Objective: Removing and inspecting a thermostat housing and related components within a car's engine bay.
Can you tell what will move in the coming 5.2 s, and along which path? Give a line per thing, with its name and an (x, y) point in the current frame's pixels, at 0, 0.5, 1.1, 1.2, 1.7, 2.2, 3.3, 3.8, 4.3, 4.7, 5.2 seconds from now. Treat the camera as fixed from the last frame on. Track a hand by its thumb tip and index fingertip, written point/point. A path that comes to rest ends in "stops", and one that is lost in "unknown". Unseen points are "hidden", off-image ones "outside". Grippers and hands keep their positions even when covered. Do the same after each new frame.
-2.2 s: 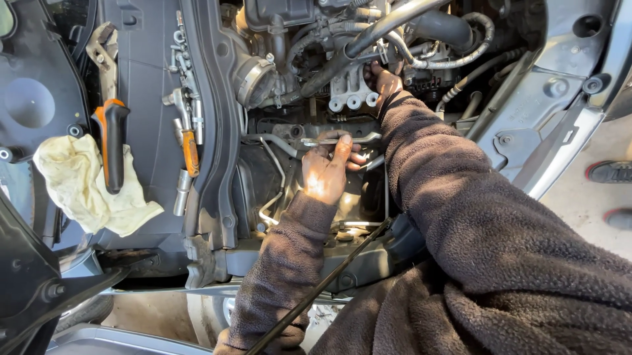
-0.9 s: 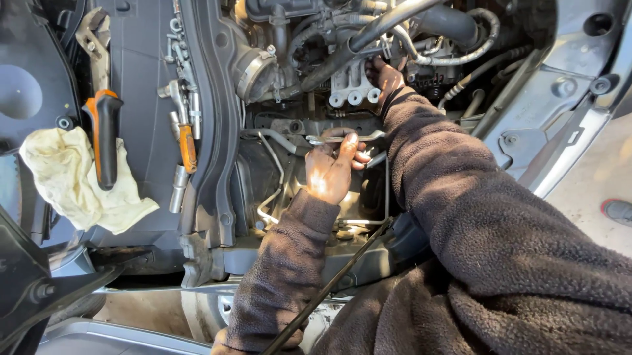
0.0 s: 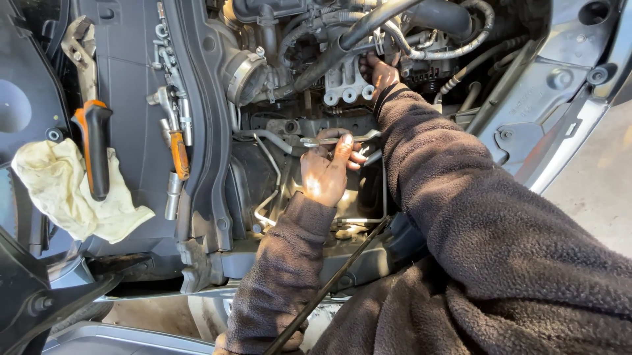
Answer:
silver combination wrench: (341, 140) (342, 140) (344, 133) (334, 149) (377, 144) (370, 132) (380, 133) (337, 109) (344, 116) (346, 119) (323, 108)
left hand: (349, 138)/(351, 136) (351, 139)/(354, 137) (349, 131)/(351, 136) (341, 131)/(342, 140) (388, 123)/(385, 138) (384, 112)/(378, 131) (399, 116)/(390, 133) (325, 76)/(339, 107) (344, 86)/(352, 114) (348, 98)/(354, 128) (343, 89)/(348, 108)
right hand: (368, 53)/(365, 60) (367, 54)/(367, 63) (369, 55)/(361, 61) (371, 56)/(365, 60) (373, 52)/(368, 58) (373, 42)/(363, 56) (382, 43)/(374, 47) (375, 44)/(369, 52) (372, 48)/(366, 54) (356, 46)/(360, 44) (388, 58)/(391, 64)

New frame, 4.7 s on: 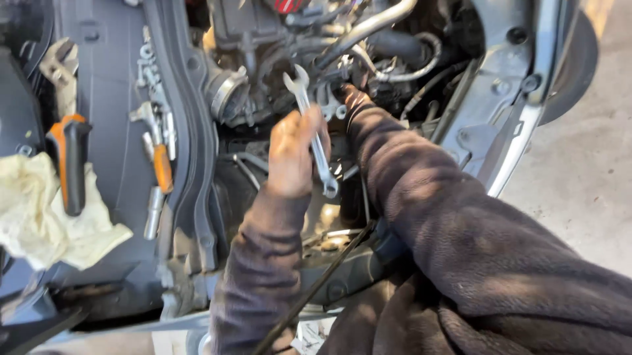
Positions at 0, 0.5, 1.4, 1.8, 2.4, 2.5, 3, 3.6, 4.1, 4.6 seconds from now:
silver combination wrench: (313, 133) (292, 126) (345, 137) (331, 142) (94, 72) (89, 70) (347, 128) hidden hidden hidden
small steel bolt: hidden (338, 75) (380, 145) (356, 144) hidden hidden hidden hidden hidden hidden
left hand: (313, 115)/(321, 142) (309, 108)/(315, 126) (364, 150)/(358, 139) (351, 147)/(347, 142) (111, 77)/(84, 87) (119, 79)/(92, 80) (335, 135)/(327, 128) (306, 107)/(302, 100) (314, 89)/(316, 85) (317, 88)/(317, 83)
right hand: (320, 82)/(324, 80) (347, 88)/(350, 93) (387, 150)/(382, 153) (358, 149)/(356, 152) (355, 142)/(352, 135) (386, 133)/(397, 93) (362, 141)/(366, 101) (333, 92)/(339, 96) (334, 103)/(336, 93) (334, 94)/(335, 89)

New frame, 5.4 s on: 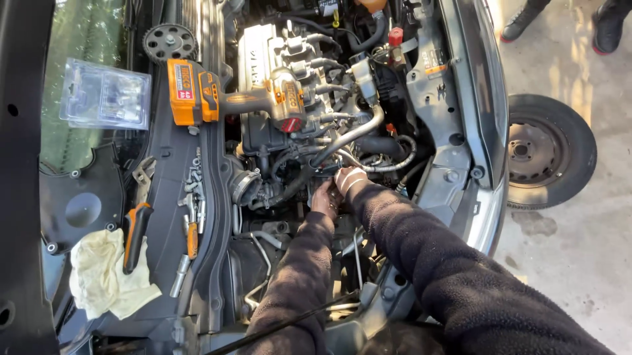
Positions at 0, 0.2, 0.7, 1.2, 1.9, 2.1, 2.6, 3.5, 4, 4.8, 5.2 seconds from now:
left hand: (327, 177)/(335, 174) (330, 174)/(333, 176) (339, 159)/(320, 114) (257, 182)/(298, 97) (326, 187)/(329, 186) (320, 182)/(321, 180) (319, 175)/(316, 174) (323, 175)/(321, 172) (329, 181)/(331, 170) (104, 326)/(196, 259) (248, 187)/(290, 167)
right hand: (341, 179)/(343, 179) (342, 173)/(344, 171) (338, 185)/(340, 180) (356, 174)/(359, 169) (345, 177)/(348, 169) (347, 175)/(349, 168) (348, 172)/(350, 166) (346, 175)/(351, 169) (344, 181)/(347, 170) (343, 175)/(344, 169) (340, 170)/(344, 167)

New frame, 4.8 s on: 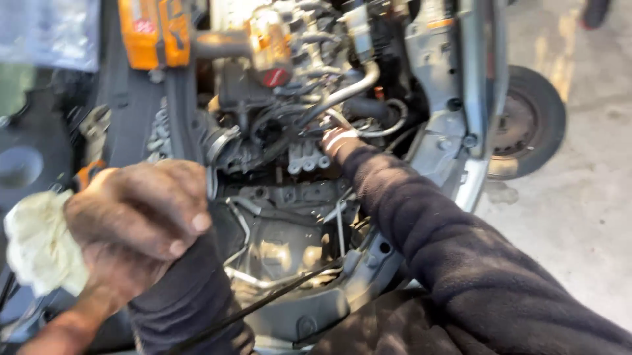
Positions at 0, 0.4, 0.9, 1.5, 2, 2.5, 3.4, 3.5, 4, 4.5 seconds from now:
silver combination wrench: hidden hidden hidden hidden hidden hidden (306, 133) (320, 136) (340, 148) (320, 131)
left hand: (51, 347)/(172, 254) (239, 172)/(288, 144) (481, 230)/(558, 196) (310, 139)/(315, 141) (335, 123)/(340, 122) (324, 122)/(326, 118) (296, 137)/(290, 138) (293, 135)/(287, 135) (291, 130)/(284, 131) (299, 138)/(295, 140)
right hand: (330, 146)/(331, 140) (327, 141)/(331, 137) (326, 146)/(330, 141) (322, 142)/(326, 138) (297, 170)/(297, 163) (326, 133)/(326, 126) (308, 138)/(313, 133) (327, 141)/(330, 135) (360, 151)/(359, 146) (325, 137)/(326, 131)

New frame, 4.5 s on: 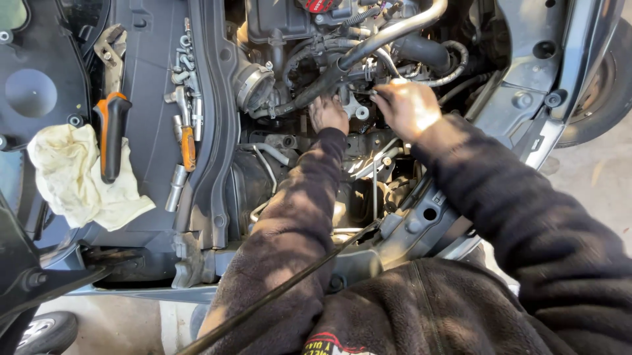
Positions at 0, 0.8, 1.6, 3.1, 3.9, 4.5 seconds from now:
silver combination wrench: (371, 92) (361, 95) hidden (389, 118) (392, 116) (395, 112)
left hand: (335, 95)/(329, 97) (343, 83)/(348, 88) (329, 79)/(336, 78) (323, 85)/(318, 90) (333, 89)/(315, 85) (326, 87)/(324, 90)
right hand: (376, 100)/(378, 92) (372, 95)/(372, 93) (359, 88)/(359, 85) (412, 113)/(415, 111) (422, 111)/(425, 113) (425, 109)/(428, 112)

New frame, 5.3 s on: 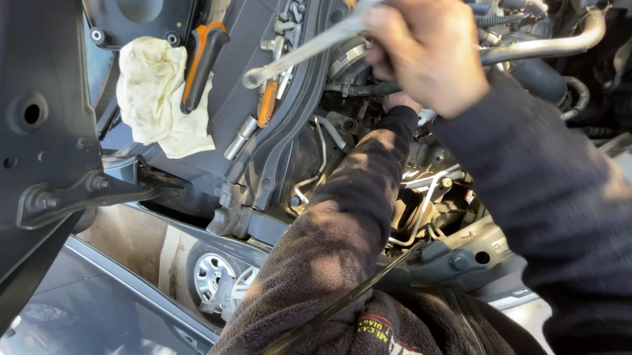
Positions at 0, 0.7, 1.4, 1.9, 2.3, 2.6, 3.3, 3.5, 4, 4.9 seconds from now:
silver combination wrench: (316, 44) (256, 73) stops
left hand: (392, 75)/(400, 61) (414, 78)/(401, 64) (415, 77)/(408, 76) (413, 83)/(407, 82) (409, 82)/(406, 82) (410, 81)/(406, 81) (413, 91)/(397, 88) (412, 96)/(399, 90) (424, 91)/(410, 85) (420, 120)/(411, 107)
right hand: (379, 18)/(369, 30) (427, 80)/(422, 92) (469, 67)/(458, 73) (456, 76)/(453, 78) (451, 77)/(447, 77) (452, 78)/(448, 78) (455, 75)/(458, 85) (456, 79)/(462, 91) (451, 84)/(448, 90) (449, 90)/(444, 105)

